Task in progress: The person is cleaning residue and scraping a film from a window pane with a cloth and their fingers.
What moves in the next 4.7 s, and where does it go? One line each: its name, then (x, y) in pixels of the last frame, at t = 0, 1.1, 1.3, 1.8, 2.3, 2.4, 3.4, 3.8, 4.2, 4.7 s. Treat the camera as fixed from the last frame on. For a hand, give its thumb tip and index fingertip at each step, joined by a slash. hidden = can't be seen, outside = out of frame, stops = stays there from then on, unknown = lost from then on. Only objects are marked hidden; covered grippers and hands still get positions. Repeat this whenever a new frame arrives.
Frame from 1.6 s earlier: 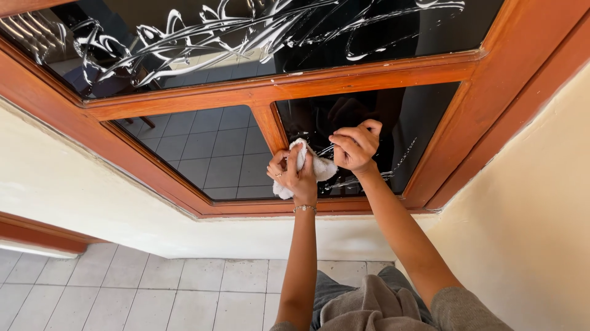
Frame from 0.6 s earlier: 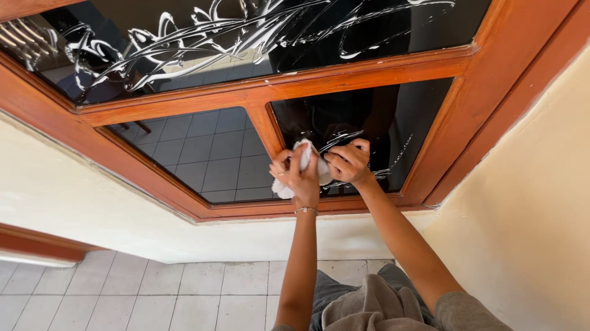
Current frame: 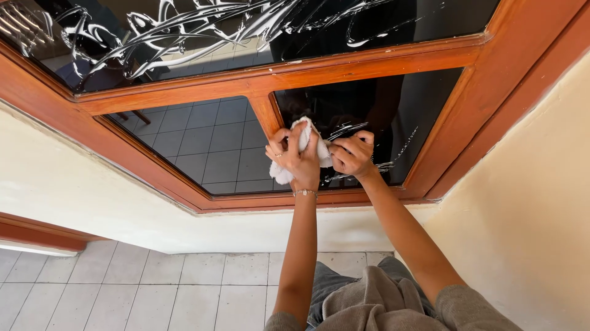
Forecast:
white cloth: (301, 150) (308, 161) (305, 164) (300, 164) (299, 160) (300, 155) (300, 161) (296, 154) (302, 170) (303, 172)
left hand: (314, 128)/(305, 124) (326, 145)/(317, 139) (318, 146)/(307, 141) (311, 145)/(303, 141) (309, 140)/(298, 139) (311, 136)/(298, 134) (305, 141)/(297, 142) (307, 133)/(294, 134) (317, 153)/(304, 151) (305, 154)/(294, 151)

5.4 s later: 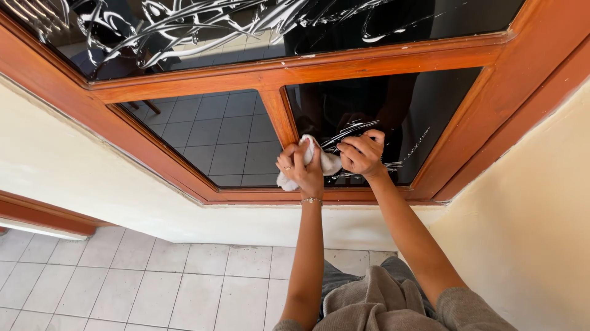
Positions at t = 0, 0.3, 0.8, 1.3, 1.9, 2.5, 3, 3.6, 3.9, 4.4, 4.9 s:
white cloth: (309, 162) (307, 166) (307, 157) (308, 157) (318, 165) (323, 173) (324, 173) (330, 178) (315, 148) stops
left hand: (318, 142)/(309, 142) (314, 145)/(305, 143) (315, 136)/(306, 133) (315, 138)/(306, 137) (333, 149)/(323, 146) (334, 162)/(328, 155) (339, 159)/(332, 155) (338, 170)/(324, 168) (322, 135)/(309, 130) (323, 131)/(311, 127) (315, 124)/(303, 124)

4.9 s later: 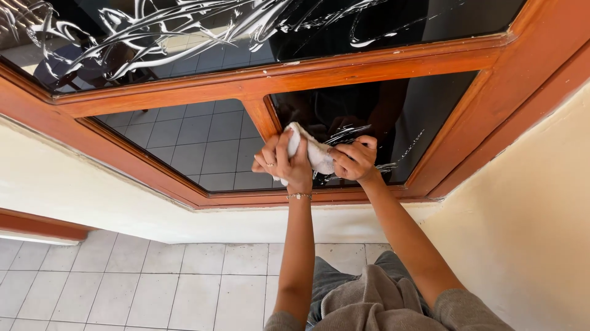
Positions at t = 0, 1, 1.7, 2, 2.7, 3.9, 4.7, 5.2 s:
white cloth: (305, 153) (340, 189) (379, 176) (369, 169) (364, 142) (339, 165) (345, 150) (346, 152)
left hand: (305, 131)/(291, 132) (343, 169)/(336, 165) (323, 148)/(319, 136) (339, 164)/(337, 158) (309, 144)/(304, 130) (310, 144)/(313, 130) (310, 146)/(313, 133) (309, 147)/(323, 136)
right hand: (337, 150)/(330, 153) (337, 156)/(332, 157) (335, 157)/(334, 154) (341, 148)/(345, 144) (350, 136)/(366, 124) (329, 163)/(330, 156) (334, 145)/(341, 135) (336, 143)/(343, 138)

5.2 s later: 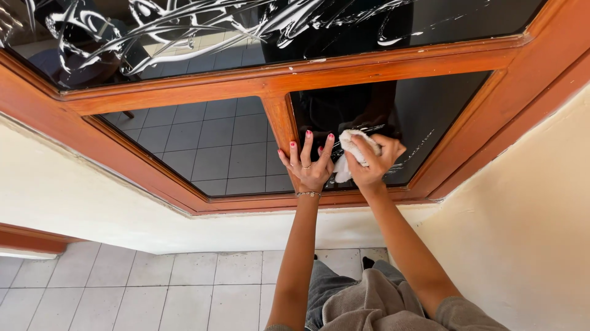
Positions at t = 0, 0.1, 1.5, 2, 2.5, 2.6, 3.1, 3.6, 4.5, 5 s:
white cloth: (355, 152) (346, 162) (358, 149) (356, 151) (350, 154) (343, 163) (338, 166) (338, 166) (336, 169) (345, 174)
left hand: (318, 147)/(332, 136) (317, 147)/(333, 137) (319, 151)/(327, 143) (314, 156)/(320, 152) (315, 156)/(320, 153) (316, 157)/(320, 154) (316, 154)/(320, 154) (314, 155)/(320, 153) (310, 159)/(315, 158) (310, 155)/(317, 153)
right hand: (345, 143)/(353, 137) (336, 158)/(343, 149) (348, 145)/(356, 134) (348, 147)/(352, 138) (342, 151)/(345, 142) (337, 162)/(337, 154) (332, 169)/(328, 163) (333, 169)/(329, 162) (331, 170)/(327, 163) (341, 173)/(337, 167)

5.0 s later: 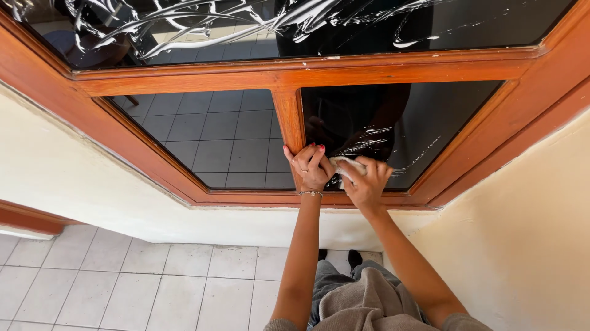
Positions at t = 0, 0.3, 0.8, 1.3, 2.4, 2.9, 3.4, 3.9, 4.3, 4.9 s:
white cloth: (348, 170) (366, 145) (370, 143) (371, 147) (358, 160) (355, 153) (357, 155) (373, 146) (352, 154) (388, 136)
left hand: (314, 150)/(322, 147) (315, 148)/(324, 144) (313, 148)/(320, 144) (317, 150)/(318, 143) (334, 147)/(336, 142) (335, 151)/(335, 145) (333, 148)/(338, 138) (338, 148)/(340, 136) (339, 151)/(329, 142) (335, 149)/(326, 141)
right hand: (343, 169)/(340, 163) (358, 143)/(360, 132) (361, 142)/(365, 129) (359, 142)/(368, 131) (354, 156)/(356, 146) (350, 148)/(352, 139) (356, 148)/(356, 140) (368, 140)/(372, 132) (349, 150)/(347, 140) (379, 128)/(389, 116)

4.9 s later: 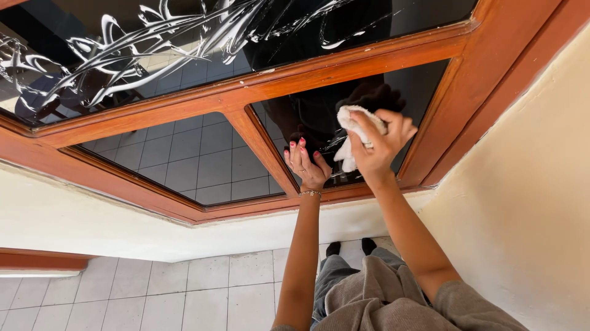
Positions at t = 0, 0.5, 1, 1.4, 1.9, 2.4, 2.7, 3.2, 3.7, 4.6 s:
white cloth: (358, 133) (371, 134) (355, 142) (359, 140) (363, 141) (348, 148) (365, 138) (368, 146) (348, 155) (342, 155)
left hand: (314, 152)/(301, 147) (315, 150)/(303, 145) (316, 150)/(303, 145) (316, 152)/(305, 146) (316, 150)/(312, 139) (316, 149)/(313, 136) stops
right hand: (348, 126)/(354, 114) (360, 124)/(368, 114) (342, 138)/(351, 127) (346, 135)/(354, 123) (351, 138)/(360, 127) (339, 149)/(342, 139) (352, 134)/(362, 121) (358, 142)/(364, 132) (338, 156)/(342, 147) (332, 156)/(336, 145)

